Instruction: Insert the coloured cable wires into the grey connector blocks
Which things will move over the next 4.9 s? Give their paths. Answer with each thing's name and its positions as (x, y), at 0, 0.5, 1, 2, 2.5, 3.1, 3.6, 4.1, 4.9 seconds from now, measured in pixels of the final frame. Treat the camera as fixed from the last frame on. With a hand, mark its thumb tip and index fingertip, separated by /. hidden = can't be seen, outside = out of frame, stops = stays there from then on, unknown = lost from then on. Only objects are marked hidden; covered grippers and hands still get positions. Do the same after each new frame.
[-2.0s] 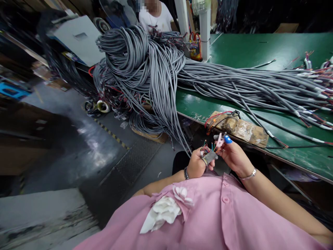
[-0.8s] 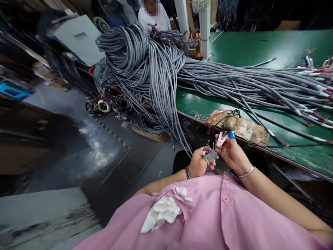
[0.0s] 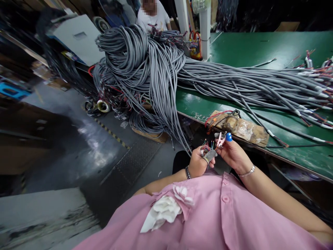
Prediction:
grey cable with coloured wire ends: (208, 149) (208, 149) (205, 152) (207, 150) (211, 155) (208, 154) (203, 149) (209, 149) (206, 153)
left hand: (215, 152)/(213, 156) (217, 152)/(213, 155) (214, 155)/(211, 159) (217, 153)/(213, 156) (219, 163)/(214, 165) (216, 161)/(213, 163) (210, 154)/(212, 158) (217, 153)/(217, 158) (213, 156)/(210, 159)
right hand: (227, 134)/(219, 137) (228, 135)/(220, 138) (225, 137)/(220, 141) (226, 136)/(220, 140) (217, 155)/(218, 156) (215, 156)/(215, 156) (233, 135)/(219, 141) (227, 134)/(220, 138) (217, 153)/(217, 154)

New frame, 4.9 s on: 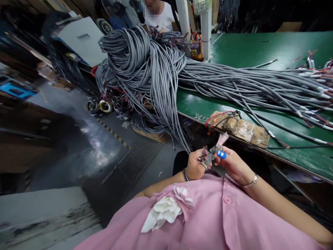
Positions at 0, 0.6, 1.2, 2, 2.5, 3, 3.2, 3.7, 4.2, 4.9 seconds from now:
grey cable with coloured wire ends: (206, 153) (203, 152) (211, 150) (213, 157) (211, 164) (211, 168) (216, 164) (210, 165) (215, 160) (209, 154)
left hand: (213, 156)/(211, 160) (210, 155)/(211, 159) (220, 153)/(218, 158) (217, 162)/(217, 158) (216, 167)/(216, 163) (220, 169)/(217, 160) (218, 167)/(216, 158) (221, 173)/(219, 156) (221, 172)/(216, 169) (211, 157)/(210, 161)
right hand: (218, 154)/(217, 155) (222, 144)/(221, 148) (229, 134)/(220, 137) (223, 155)/(221, 152) (217, 161)/(217, 160) (215, 169)/(213, 161) (225, 163)/(221, 157) (213, 165)/(212, 160) (217, 161)/(218, 161) (218, 160)/(218, 162)

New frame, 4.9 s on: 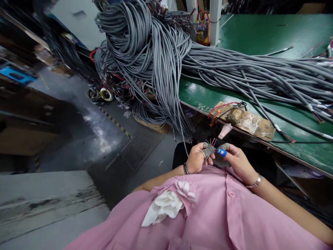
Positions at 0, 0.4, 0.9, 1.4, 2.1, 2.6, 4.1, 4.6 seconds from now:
grey cable with coloured wire ends: (211, 145) (212, 148) (212, 146) (211, 145) (212, 149) (214, 152) (216, 146) (216, 146)
right hand: (220, 151)/(220, 153) (217, 148)/(218, 149) (218, 148)/(218, 149) (218, 149)/(219, 151) (216, 149)/(218, 150) (229, 141)/(230, 144) (237, 125)/(223, 133) (227, 132)/(223, 135)

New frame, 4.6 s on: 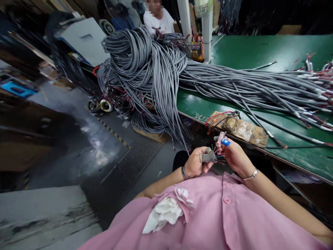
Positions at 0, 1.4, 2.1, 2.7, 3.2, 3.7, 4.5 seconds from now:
right hand: (222, 140)/(219, 143) (224, 137)/(220, 141) (228, 134)/(218, 139) (229, 134)/(220, 141) (227, 136)/(220, 142) (226, 134)/(218, 138) (225, 139)/(216, 148)

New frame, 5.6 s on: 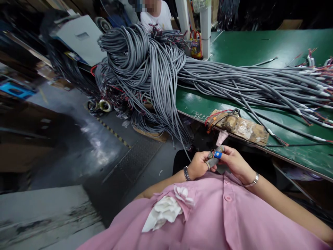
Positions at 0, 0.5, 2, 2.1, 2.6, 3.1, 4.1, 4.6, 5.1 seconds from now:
grey cable with coloured wire ends: (213, 155) (207, 149) (212, 149) (212, 149) (210, 149) (211, 148) (212, 148) (212, 148) (210, 151)
left hand: (220, 162)/(216, 164) (210, 152)/(209, 157) (217, 152)/(214, 156) (216, 152)/(214, 156) (213, 152)/(212, 156) (217, 150)/(215, 155) (216, 151)/(214, 154) (215, 151)/(214, 155) (214, 156)/(212, 160)
right hand: (216, 153)/(217, 155) (216, 152)/(218, 154) (227, 135)/(220, 139) (228, 134)/(219, 138) (226, 135)/(219, 141) (226, 135)/(221, 141) (229, 133)/(218, 137) (228, 132)/(220, 135) (227, 142)/(219, 147)

